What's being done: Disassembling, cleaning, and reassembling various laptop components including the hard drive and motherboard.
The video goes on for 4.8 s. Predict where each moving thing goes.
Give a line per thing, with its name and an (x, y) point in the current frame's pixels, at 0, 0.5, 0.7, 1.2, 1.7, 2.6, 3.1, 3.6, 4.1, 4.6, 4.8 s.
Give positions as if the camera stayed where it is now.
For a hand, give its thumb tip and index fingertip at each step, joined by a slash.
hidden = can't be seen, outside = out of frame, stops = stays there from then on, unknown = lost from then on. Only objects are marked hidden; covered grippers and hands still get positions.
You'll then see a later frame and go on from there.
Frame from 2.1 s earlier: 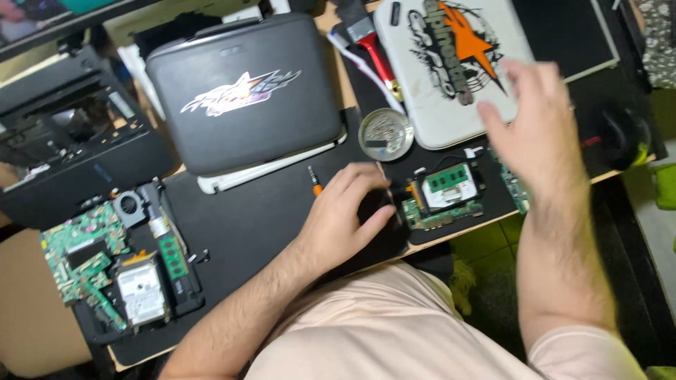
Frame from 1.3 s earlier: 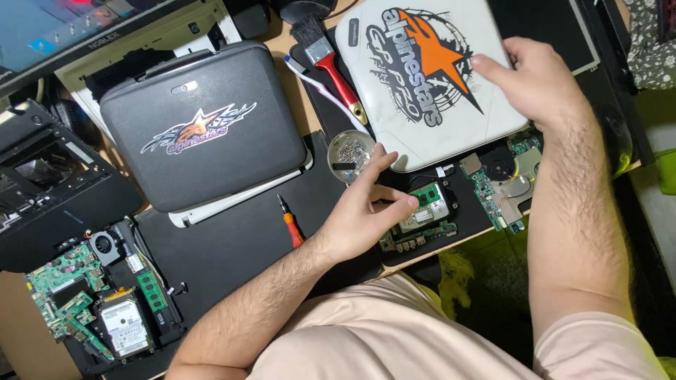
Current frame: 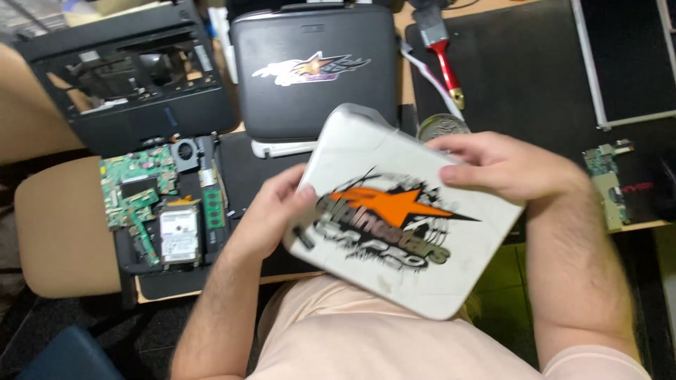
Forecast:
white laptop shell with orange star sticker: (401, 214) (286, 259) (292, 258) (324, 235) (325, 220) (321, 222) (308, 197) (312, 173) stops
orange-handled screwdriver: (360, 173) (357, 173) (375, 171) (417, 227) (422, 225) (431, 256) (425, 251) (423, 247) hidden hidden hidden
left hand: (315, 188)/(331, 177) (214, 266)/(224, 237) (221, 264)/(232, 240) (264, 240)/(255, 218) (277, 234)/(246, 203) (262, 307)/(268, 234) (166, 149)/(238, 165) (220, 83)/(228, 47) (304, 87)/(275, 36) (314, 134)/(273, 70) (304, 223)/(276, 182)
right hand: (442, 179)/(415, 159) (372, 181)/(368, 179) (381, 181)/(378, 153) (387, 254)/(406, 224) (396, 255)/(417, 238) (397, 275)/(426, 255) (392, 271)/(420, 254) (394, 282)/(409, 213) (388, 278)/(414, 256) stops

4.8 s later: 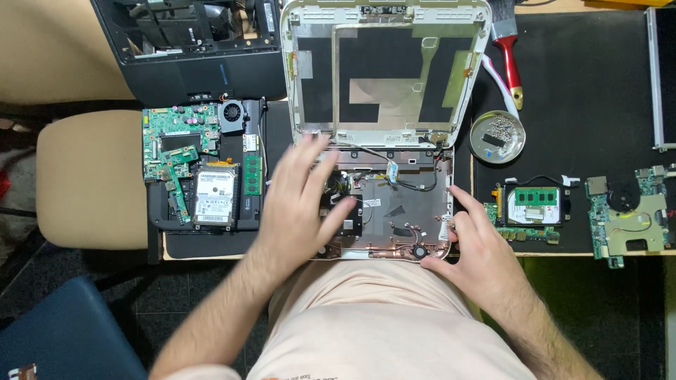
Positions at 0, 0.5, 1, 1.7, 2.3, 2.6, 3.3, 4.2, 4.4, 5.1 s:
orange-handled screwdriver: hidden hidden (456, 230) (572, 140) (559, 129) stops
narrow L-shaped green circuit board: (175, 187) (175, 187) (175, 187) (175, 187) (175, 187) (175, 187) (170, 195) (370, 217) (385, 219) (433, 197)
left hand: (354, 197)/(335, 150) (356, 257)/(322, 202) (358, 258)/(323, 201) (347, 241)/(331, 209) (330, 234)/(324, 236) (323, 255)/(301, 263) (181, 197)/(166, 205) (358, 224)/(342, 173) (375, 214)/(360, 178) (423, 233)/(427, 218)
right hand: (422, 263)/(455, 246) (421, 263)/(456, 246) (422, 260)/(455, 242) (570, 143)/(575, 124) (510, 155)/(519, 151) (404, 215)/(409, 215) (377, 227)/(384, 225) (393, 239)/(390, 214) (390, 257)/(405, 234) (432, 229)/(449, 211)

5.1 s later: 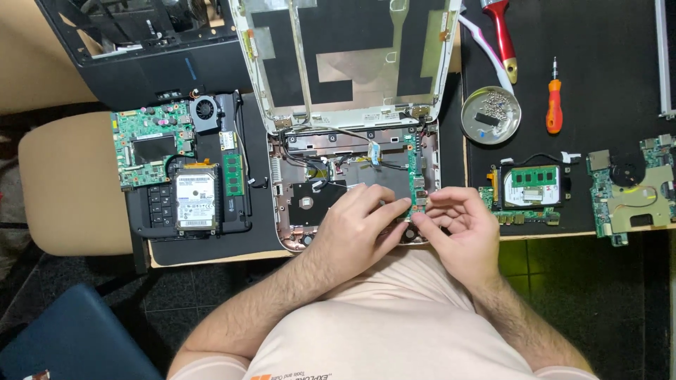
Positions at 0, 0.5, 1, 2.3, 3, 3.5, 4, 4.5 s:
left hand: (404, 220)/(408, 204) (408, 222)/(406, 206) (401, 225)/(399, 211) (412, 214)/(409, 200) stops
right hand: (417, 215)/(435, 195) (435, 208)/(447, 194) (437, 207)/(442, 181) (432, 218)/(439, 197) (431, 217)/(438, 196) (442, 218)/(450, 194) (439, 218)/(447, 195) (437, 220)/(446, 196)

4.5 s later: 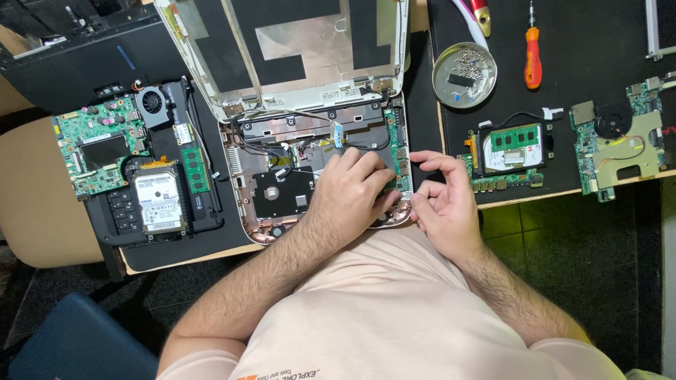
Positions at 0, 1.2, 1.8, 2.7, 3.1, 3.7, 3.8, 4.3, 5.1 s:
orange-handled screwdriver: (532, 51) (532, 51) (532, 51) (444, 199) (437, 207) (416, 213) (414, 213) (415, 212) (517, 103)
left hand: (393, 188)/(390, 174) (369, 195)/(368, 184) (367, 190)/(355, 191) (365, 196)/(358, 198) (368, 194)/(368, 180) (367, 195)/(368, 182) (367, 196)/(369, 182) (370, 192)/(371, 183) (372, 191)/(372, 182)
right hand: (417, 196)/(424, 170) (405, 201)/(402, 173) (493, 119)/(490, 95) (426, 200)/(436, 195) (423, 200)/(431, 201) (396, 209)/(405, 207) (395, 210)/(402, 208) (396, 210)/(402, 207) (493, 105)/(490, 118)

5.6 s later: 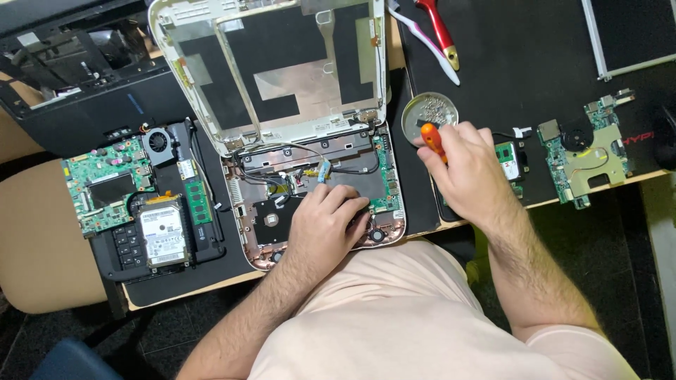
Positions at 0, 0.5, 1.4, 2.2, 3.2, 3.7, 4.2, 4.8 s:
orange-handled screwdriver: (433, 141) (427, 158) (488, 121) (463, 121) (457, 128) (446, 129) (452, 139) (425, 168)
round metal tin of screws: (430, 118) (419, 137) stops
left hand: (364, 212)/(364, 203) (363, 212)/(364, 203) (364, 212)/(364, 202) (364, 211)/(364, 202) (364, 213)/(365, 204) (365, 213)/(365, 204) (370, 210)/(369, 195) (371, 200)/(373, 196)
right hand: (419, 150)/(434, 152) (414, 166)/(429, 168) (466, 133)/(468, 142) (446, 132)/(448, 137) (438, 133)/(446, 123) (431, 131)/(443, 123) (434, 142)/(445, 132) (410, 171)/(420, 159)

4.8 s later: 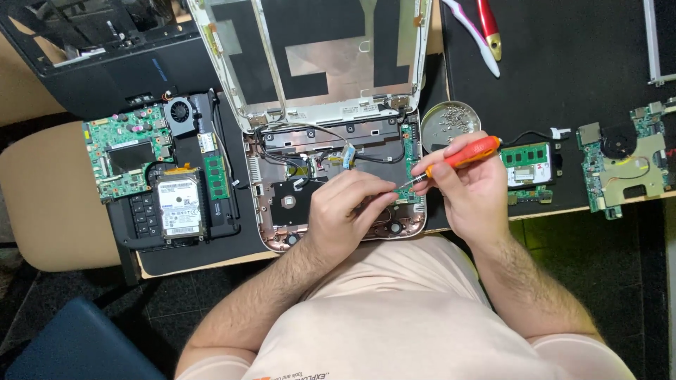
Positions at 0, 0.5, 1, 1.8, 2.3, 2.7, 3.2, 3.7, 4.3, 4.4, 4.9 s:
orange-handled screwdriver: (454, 160) (448, 182) (447, 183) (427, 195) (416, 194) (415, 198) (392, 202) stops
left hand: (394, 189)/(397, 186) (395, 207)/(390, 202) (396, 206)/(389, 202) (382, 202)/(385, 192) stops
right hand: (437, 163)/(449, 151) (429, 186)/(442, 176) (429, 186)/(442, 175) (409, 199)/(424, 187) (402, 194)/(417, 187) (399, 198)/(408, 190) (397, 208)/(392, 201) (390, 212)/(395, 208) (391, 208)/(394, 208) (392, 207)/(404, 203) (389, 205)/(393, 203)

